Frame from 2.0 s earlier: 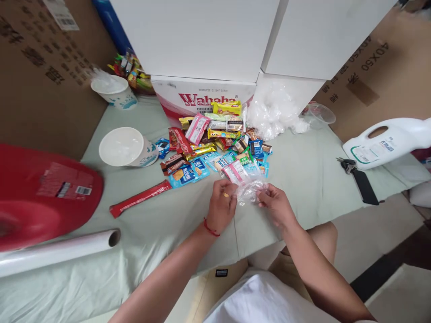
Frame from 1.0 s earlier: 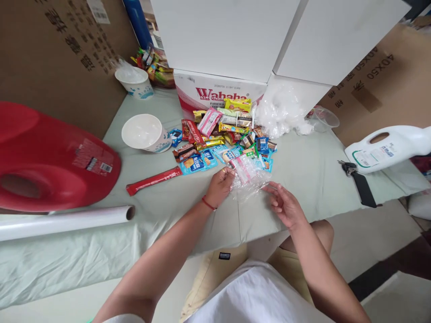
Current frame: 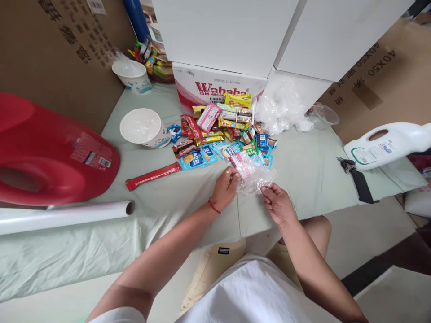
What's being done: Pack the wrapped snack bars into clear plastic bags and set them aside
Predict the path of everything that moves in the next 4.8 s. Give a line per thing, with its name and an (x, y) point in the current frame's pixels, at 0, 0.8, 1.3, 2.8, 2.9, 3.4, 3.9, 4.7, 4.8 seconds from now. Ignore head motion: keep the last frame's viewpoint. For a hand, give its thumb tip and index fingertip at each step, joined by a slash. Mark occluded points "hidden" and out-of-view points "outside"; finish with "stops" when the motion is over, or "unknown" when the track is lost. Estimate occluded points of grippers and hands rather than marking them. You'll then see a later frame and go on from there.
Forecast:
clear plastic wrap sheet: (255, 180) (246, 182) (248, 190) (234, 203) (235, 193) (225, 193) (235, 196) (234, 213) (230, 210)
left hand: (240, 174)/(242, 178) (222, 161)/(216, 168) (213, 173)/(210, 179) (204, 191)/(195, 186) (204, 189)/(198, 189) (195, 205)/(195, 212) (226, 215)/(235, 215) (221, 198)/(216, 184) (222, 199)/(216, 184)
right hand: (261, 188)/(264, 189) (271, 189)/(271, 193) (281, 196)/(281, 195) (264, 182)/(267, 186) (264, 173)/(265, 176) (219, 228)/(210, 213) unknown

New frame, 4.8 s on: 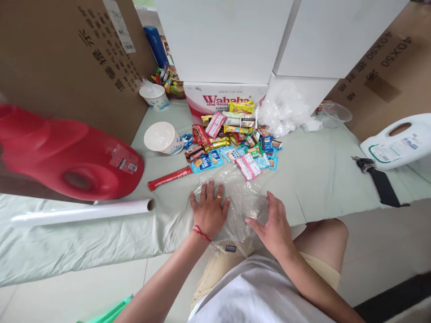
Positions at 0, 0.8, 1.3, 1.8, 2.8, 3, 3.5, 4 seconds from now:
clear plastic wrap sheet: (236, 208) (227, 218) (235, 199) (242, 199) (240, 205) (242, 205) (240, 201) (241, 199)
pink and white snack packet: (248, 166) (248, 166) (248, 166) (248, 166) (253, 153) (253, 153) (226, 119) (213, 129)
left hand: (228, 197)/(223, 184) (213, 195)/(207, 181) (205, 185)/(202, 174) (223, 185)/(220, 174) (227, 181)/(225, 170) stops
right hand: (251, 215)/(266, 194) (221, 189)/(223, 175) (222, 190)/(216, 184) (207, 257)/(201, 239) (250, 157)/(261, 149) (250, 161)/(260, 152) (233, 127)/(220, 111) (218, 134)/(212, 122)

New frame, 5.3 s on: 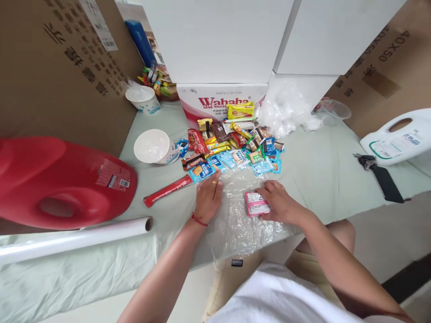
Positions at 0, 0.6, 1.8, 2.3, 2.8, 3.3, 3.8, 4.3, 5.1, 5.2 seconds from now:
clear plastic wrap sheet: (241, 218) (240, 221) (240, 222) (244, 213) (239, 219) (238, 223) (250, 219) (238, 216) (229, 205) (230, 205)
pink and white snack packet: (257, 203) (233, 201) (236, 202) (239, 201) (239, 201) (239, 201) (241, 200) (240, 201) stops
pink and white snack packet: (257, 207) (234, 206) (237, 206) (240, 205) (240, 205) (240, 205) (243, 204) (241, 203) (237, 205) (237, 205)
left hand: (221, 182)/(224, 173) (215, 178)/(220, 171) (207, 178)/(217, 172) (206, 185)/(201, 168) (201, 196)/(206, 196) (199, 250)/(212, 247) (231, 221)/(242, 213) (233, 219)/(242, 216) (201, 213)/(202, 223) (200, 212)/(199, 217)
right hand: (260, 219)/(254, 193) (237, 215)/(228, 190) (234, 210)/(228, 185) (240, 169)/(233, 164) (249, 182)/(251, 183) (272, 214)/(268, 213) (264, 244)/(255, 244) (247, 200)/(242, 202) (239, 195)/(240, 197) (241, 193)/(243, 193)

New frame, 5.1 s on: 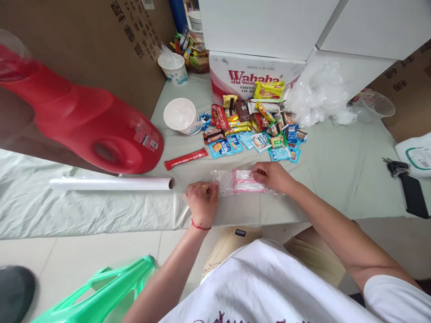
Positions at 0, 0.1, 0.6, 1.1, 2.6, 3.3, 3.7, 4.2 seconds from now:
clear plastic wrap sheet: (241, 182) (242, 182) (248, 179) (251, 177) (252, 177) (259, 175) (257, 173) (260, 163)
pink and white snack packet: (248, 181) (248, 181) (248, 180) (244, 179) (247, 177) (251, 177) (252, 175) (254, 166)
pink and white snack packet: (248, 185) (248, 185) (249, 183) (243, 183) (247, 179) (251, 178) (253, 177) (254, 168)
left hand: (215, 183)/(215, 193) (214, 183)/(212, 187) (217, 176)/(215, 178) (221, 173)/(218, 177) (252, 189)/(256, 180) (235, 181)/(243, 176) (249, 201)/(256, 181) (241, 176)/(248, 166)
right hand: (253, 175)/(253, 177) (255, 173)/(256, 174) (262, 161)/(259, 161) (245, 188)/(238, 181) (260, 172)/(261, 178) (242, 192)/(242, 176) (255, 208)/(250, 197) (282, 192)/(274, 195)

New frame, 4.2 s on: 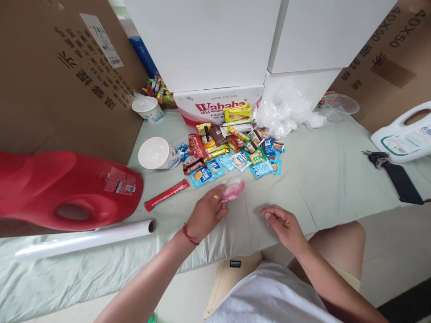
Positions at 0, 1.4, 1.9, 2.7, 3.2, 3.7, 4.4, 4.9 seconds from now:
clear plastic wrap sheet: (233, 190) (340, 117) (335, 104) (339, 107) stops
pink and white snack packet: (233, 190) (340, 118) (335, 105) (339, 107) stops
pink and white snack packet: (233, 193) (340, 119) (335, 106) (339, 109) stops
crumpled clear plastic wrap: hidden hidden hidden (284, 128) (294, 161) (251, 193) (241, 185) (244, 183)
crumpled clear plastic wrap: hidden hidden hidden (287, 128) (297, 164) (260, 196) (293, 171) (301, 147)
right hand: (265, 213)/(260, 216) (344, 113)/(343, 117) (346, 104)/(340, 107) (278, 131)/(284, 128) (299, 174)/(302, 170) (272, 202)/(271, 201) (306, 183)/(310, 182) (315, 142)/(318, 144)

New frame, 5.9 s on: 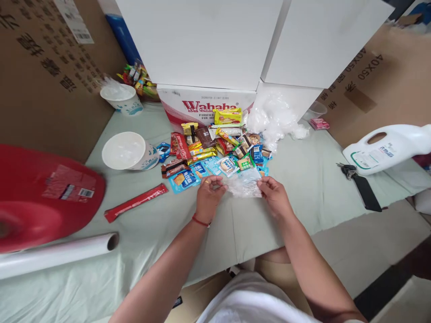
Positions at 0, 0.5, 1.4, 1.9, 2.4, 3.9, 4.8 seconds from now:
crumpled clear plastic wrap: (242, 184) (261, 197) hidden hidden (258, 204) (258, 204) (240, 213)
white paper bowl with blue print: (129, 152) (128, 151) (247, 205) (250, 210) (233, 204) (324, 109) (324, 109)
wad of clear plastic wrap: (125, 152) (125, 149) (244, 204) (253, 214) (270, 128) hidden hidden
left hand: (229, 185)/(222, 179) (154, 167)/(141, 156) (232, 228)/(240, 227) (234, 228)/(241, 236) (221, 229)/(232, 226) unknown
right hand: (256, 181)/(258, 183) (273, 199)/(273, 198) (250, 209)/(238, 196) (259, 210)/(251, 207) (267, 137)/(268, 133) (328, 146)/(325, 147) (239, 220)/(241, 214)

